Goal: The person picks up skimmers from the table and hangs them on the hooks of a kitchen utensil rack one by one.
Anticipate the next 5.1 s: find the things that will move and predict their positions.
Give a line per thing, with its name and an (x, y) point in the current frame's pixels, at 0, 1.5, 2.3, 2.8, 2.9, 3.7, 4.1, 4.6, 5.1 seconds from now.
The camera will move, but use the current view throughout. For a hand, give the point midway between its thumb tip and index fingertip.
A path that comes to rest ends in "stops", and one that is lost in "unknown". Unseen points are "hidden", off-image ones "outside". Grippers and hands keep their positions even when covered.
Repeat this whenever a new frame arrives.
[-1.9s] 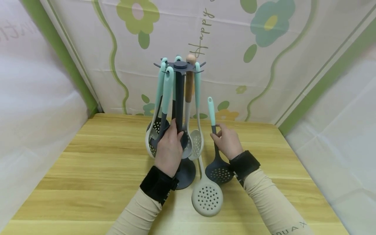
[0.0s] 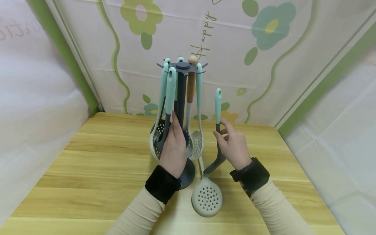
dark gray skimmer with mint handle: (218, 136) (214, 128) (212, 128) (211, 128) (211, 128) (209, 128) (207, 129) (203, 129) (198, 126)
right hand: (217, 128) (213, 120) (211, 119) unknown

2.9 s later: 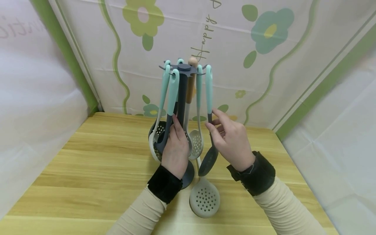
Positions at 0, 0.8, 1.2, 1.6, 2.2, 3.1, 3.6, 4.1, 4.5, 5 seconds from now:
dark gray skimmer with mint handle: (210, 129) (208, 129) (206, 129) (203, 129) (198, 126) stops
right hand: (209, 118) (206, 119) (203, 120) (199, 120) (196, 121) (193, 122) (194, 126) (196, 130) (201, 131) (207, 133)

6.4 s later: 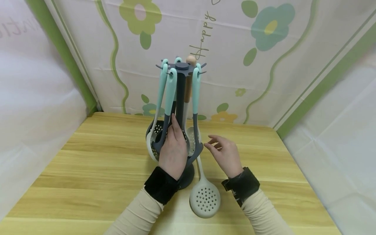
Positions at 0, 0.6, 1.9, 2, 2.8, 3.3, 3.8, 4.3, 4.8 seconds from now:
right hand: (207, 141) (205, 144) (201, 153) (201, 154) (200, 158) (200, 162) (200, 165) (198, 167) (199, 169)

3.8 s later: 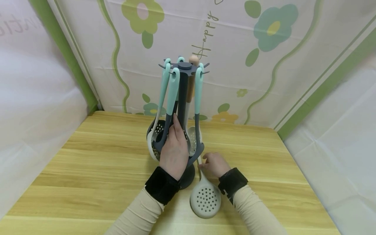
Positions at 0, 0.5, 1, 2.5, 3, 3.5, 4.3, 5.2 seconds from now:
beige skimmer with mint handle: (201, 172) (202, 172) (203, 172) (208, 169) (211, 164) (213, 160) (216, 156) (219, 154)
right hand: (201, 165) (199, 167) (199, 170) (207, 161) (209, 156) (212, 151) (215, 150) (218, 149)

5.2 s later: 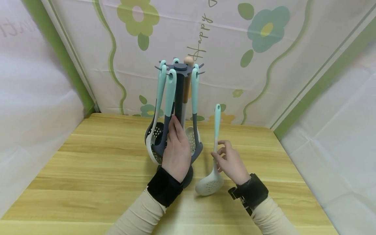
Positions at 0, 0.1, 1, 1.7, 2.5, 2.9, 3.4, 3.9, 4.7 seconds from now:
beige skimmer with mint handle: (215, 153) (215, 153) (218, 150) (217, 150) (214, 153) (211, 156) (206, 158) (202, 159) (197, 158)
left hand: (179, 127) (179, 127) (180, 126) (180, 126) (180, 127) (180, 128) (180, 129) (181, 132) (182, 141)
right hand: (214, 149) (215, 149) (216, 147) (216, 149) (213, 153) (210, 156) (206, 158) (201, 159) (195, 158)

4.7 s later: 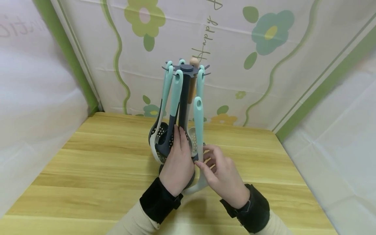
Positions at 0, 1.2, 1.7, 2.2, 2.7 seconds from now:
beige skimmer with mint handle: (200, 157) (194, 139) (194, 138) (190, 135) (188, 132)
left hand: (186, 141) (180, 138) (172, 143) (162, 144) (154, 144)
right hand: (199, 158) (193, 144) (191, 143) (188, 140) (186, 140)

